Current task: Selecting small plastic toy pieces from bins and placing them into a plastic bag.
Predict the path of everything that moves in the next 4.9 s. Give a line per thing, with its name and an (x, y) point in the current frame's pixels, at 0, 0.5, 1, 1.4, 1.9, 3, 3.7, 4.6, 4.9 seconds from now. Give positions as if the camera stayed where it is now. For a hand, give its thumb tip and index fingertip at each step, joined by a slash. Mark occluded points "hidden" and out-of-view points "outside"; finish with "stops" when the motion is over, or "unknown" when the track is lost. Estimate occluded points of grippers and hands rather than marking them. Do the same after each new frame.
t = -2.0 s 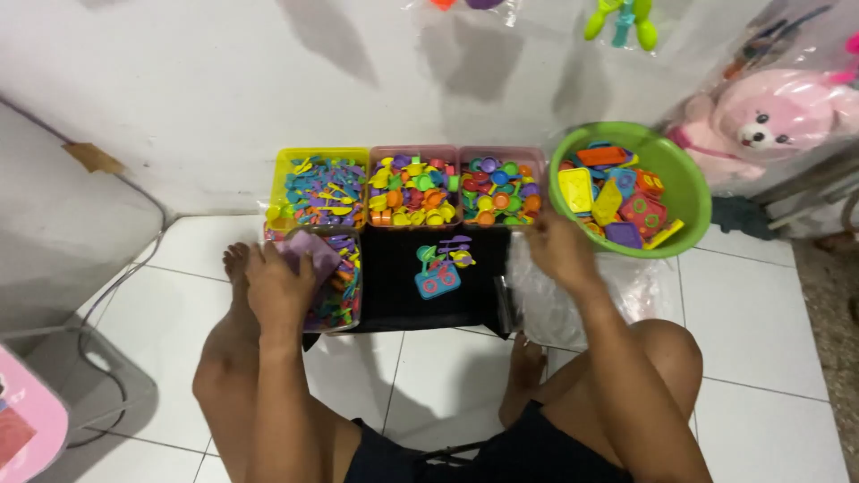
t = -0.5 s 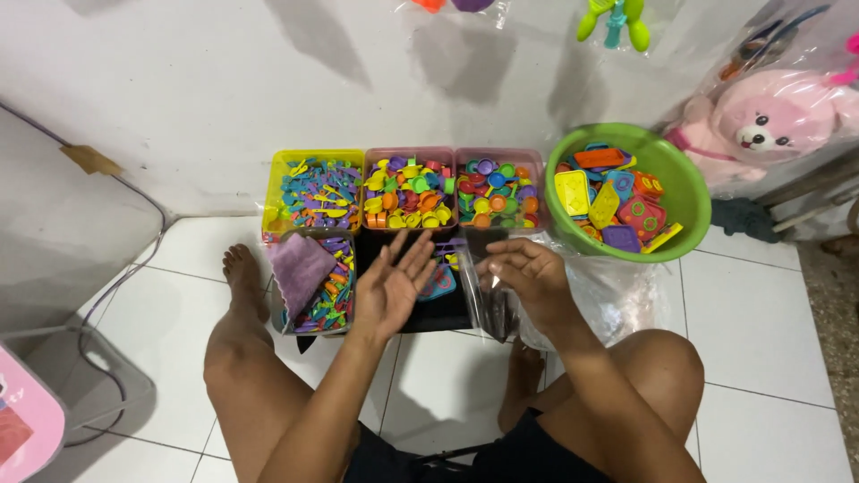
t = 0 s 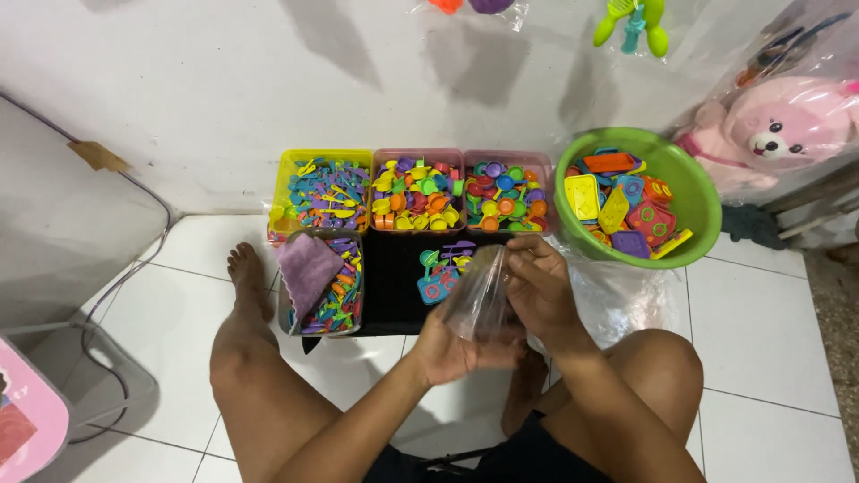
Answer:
clear plastic bag: (483, 295) (436, 283) (408, 274) (416, 253) (417, 260) (458, 272) (402, 251) (380, 241) (384, 244)
blue toy stove: (436, 286) (436, 286) (436, 286) (436, 286) (436, 286) (436, 286) (436, 286) (446, 289) (466, 275)
left hand: (453, 276)/(507, 305) (416, 269)/(405, 230) (374, 231)/(357, 220) (364, 244)/(355, 233) (467, 309)/(454, 274) (459, 282)/(458, 242) (389, 245)/(397, 232) (374, 239)/(379, 231) (379, 241)/(384, 233)
right hand: (515, 258)/(514, 244) (462, 272)/(471, 232) (462, 285)/(462, 265) (486, 242)/(488, 234) (484, 247)/(483, 249) unknown

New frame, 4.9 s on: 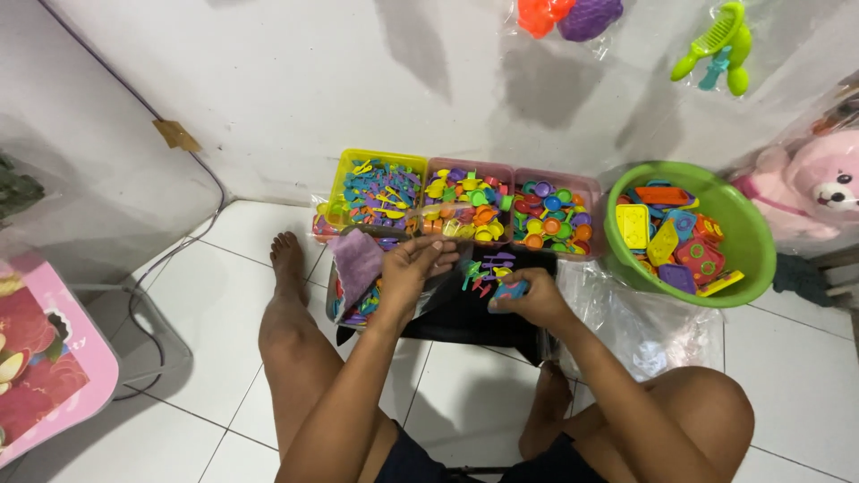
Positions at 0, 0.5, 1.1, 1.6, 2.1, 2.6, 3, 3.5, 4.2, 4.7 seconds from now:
clear plastic bag: (440, 248) (492, 268) (507, 312) (508, 308) (512, 312) (504, 314) (508, 310) stops
blue toy stove: (510, 290) (512, 292) (540, 328) (569, 277) (552, 263) (533, 287) stops
left hand: (437, 245)/(441, 238) (478, 274)/(482, 256) (496, 296)/(495, 250) (494, 291)/(492, 285) (505, 304)/(500, 294) (502, 298)/(499, 289) (505, 298)/(500, 289) (506, 295)/(505, 288) (515, 313)/(515, 286) (514, 310)/(515, 291)
right hand: (495, 303)/(504, 282) (494, 294)/(502, 286) (520, 309)/(519, 313) (562, 265)/(563, 248) (551, 258)/(565, 229) (528, 280)/(530, 253) (526, 283)/(524, 260) (526, 280)/(523, 258) (519, 286)/(521, 273) (520, 285)/(521, 284)

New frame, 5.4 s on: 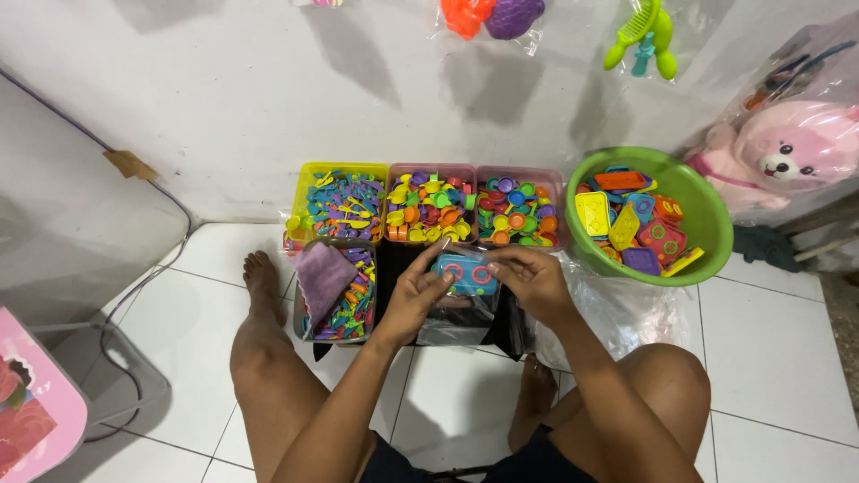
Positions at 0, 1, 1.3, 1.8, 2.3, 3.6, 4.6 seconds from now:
clear plastic bag: (463, 293) (460, 290) (463, 277) (485, 276) (519, 273) (484, 270) (497, 279)
blue toy stove: (466, 275) (462, 274) (465, 273) (480, 269) (512, 265) (488, 273) (497, 287)
left hand: (453, 277)/(448, 241) (446, 277)/(454, 265) (452, 274)/(460, 263) (480, 311)/(477, 285) (498, 316)/(489, 275) (477, 300)/(470, 269) (486, 296)/(483, 278)
right hand: (489, 268)/(485, 256) (478, 274)/(479, 265) (478, 275)/(479, 265) (503, 268)/(504, 264) (530, 263)/(532, 257) (503, 265)/(504, 254) (505, 268)/(501, 265)

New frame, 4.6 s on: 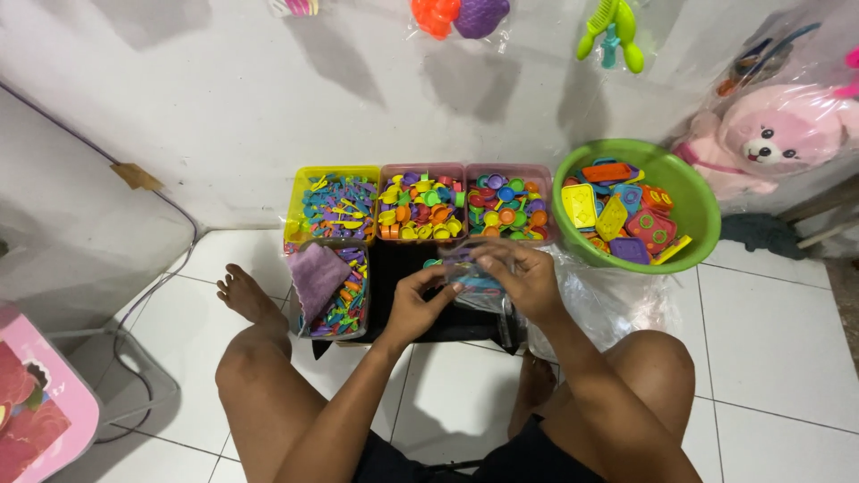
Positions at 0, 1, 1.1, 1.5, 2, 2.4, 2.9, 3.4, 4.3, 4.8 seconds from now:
clear plastic bag: (475, 272) (423, 241) (426, 247) (433, 255) (440, 245) (430, 256) (438, 257) (440, 251) (386, 250) (378, 250)
blue toy stove: (475, 280) (437, 260) (436, 261) (442, 266) (448, 278) (435, 263) (444, 266) (448, 280) (380, 275) (374, 276)
left hand: (466, 290)/(463, 273) (412, 252)/(410, 245) (414, 253)/(410, 249) (429, 260)/(423, 250) (433, 267)/(433, 261) (410, 250)/(412, 244) (424, 258)/(419, 247) (436, 268)/(431, 252) (377, 251)/(381, 239) (365, 242)/(369, 231)
right hand: (480, 261)/(476, 259) (462, 273)/(465, 260) (461, 274)/(462, 258) (448, 276)/(451, 253) (457, 268)/(459, 246) (454, 284)/(457, 263) (454, 273)/(458, 246) (462, 261)/(460, 259) (451, 287)/(450, 281) (455, 278)/(450, 271)

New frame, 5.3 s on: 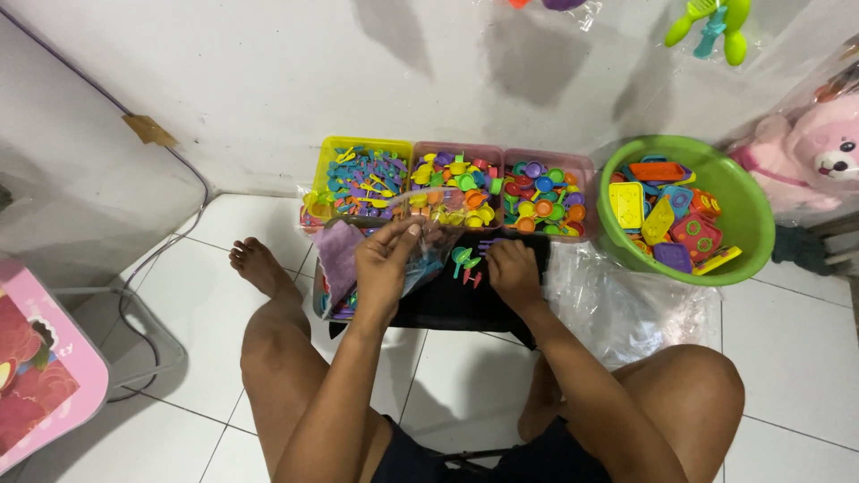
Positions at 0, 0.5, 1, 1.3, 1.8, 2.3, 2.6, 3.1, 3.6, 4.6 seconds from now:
clear plastic bag: (429, 239) (434, 235) (445, 228) (492, 245) (503, 251) (495, 235) (501, 237) (505, 248) (504, 258) (489, 237)
blue toy stove: (423, 266) (427, 267) hidden hidden hidden (473, 264) (474, 269) (484, 271) (483, 287) (484, 273)
small red toy utensils: (472, 279) (482, 268) (492, 258) (502, 261) (527, 268) (565, 214) (553, 215) (523, 223) (526, 220) (496, 272)
left hand: (417, 229)/(422, 216) (418, 228)/(424, 216) (437, 236)/(442, 223) (484, 271)/(489, 240) (503, 266)/(490, 217) (482, 222)/(480, 214) (492, 227)/(489, 218) (502, 239)/(500, 229) (505, 241)/(502, 230) (469, 217)/(470, 209)
right hand: (487, 257)/(486, 257) (464, 278)/(465, 277) (482, 262)/(479, 253) (477, 267)/(485, 261) (525, 268)/(528, 273) (573, 213)/(571, 202) (553, 219)/(567, 200) (532, 228)/(540, 213) (533, 226)/(543, 211) (483, 293)/(481, 244)

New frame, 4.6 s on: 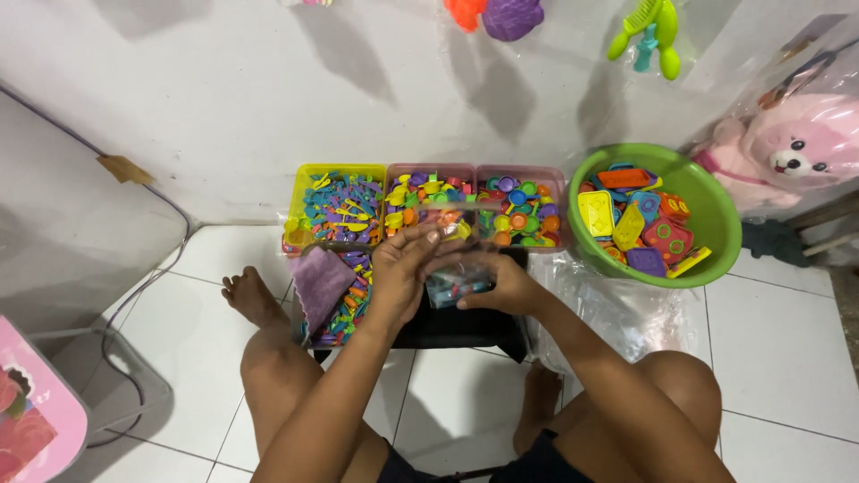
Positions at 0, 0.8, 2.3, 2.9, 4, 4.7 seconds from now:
clear plastic bag: (459, 255) (492, 240) (482, 233) (477, 237) (416, 233) (442, 239)
blue toy stove: (456, 290) (478, 285) (468, 271) (446, 279) (415, 273) (437, 276)
small red toy utensils: (467, 288) (481, 275) hidden hidden hidden hidden
left hand: (436, 237)/(438, 229) (462, 281)/(466, 255) (463, 272)/(465, 251) (450, 254)/(451, 238) (405, 228)/(403, 216) (433, 214)/(432, 206)
right hand: (458, 309)/(454, 261) (476, 260)/(480, 254) (489, 251)/(491, 238) (469, 279)/(466, 270) (456, 280)/(453, 282) (454, 280)/(457, 287)

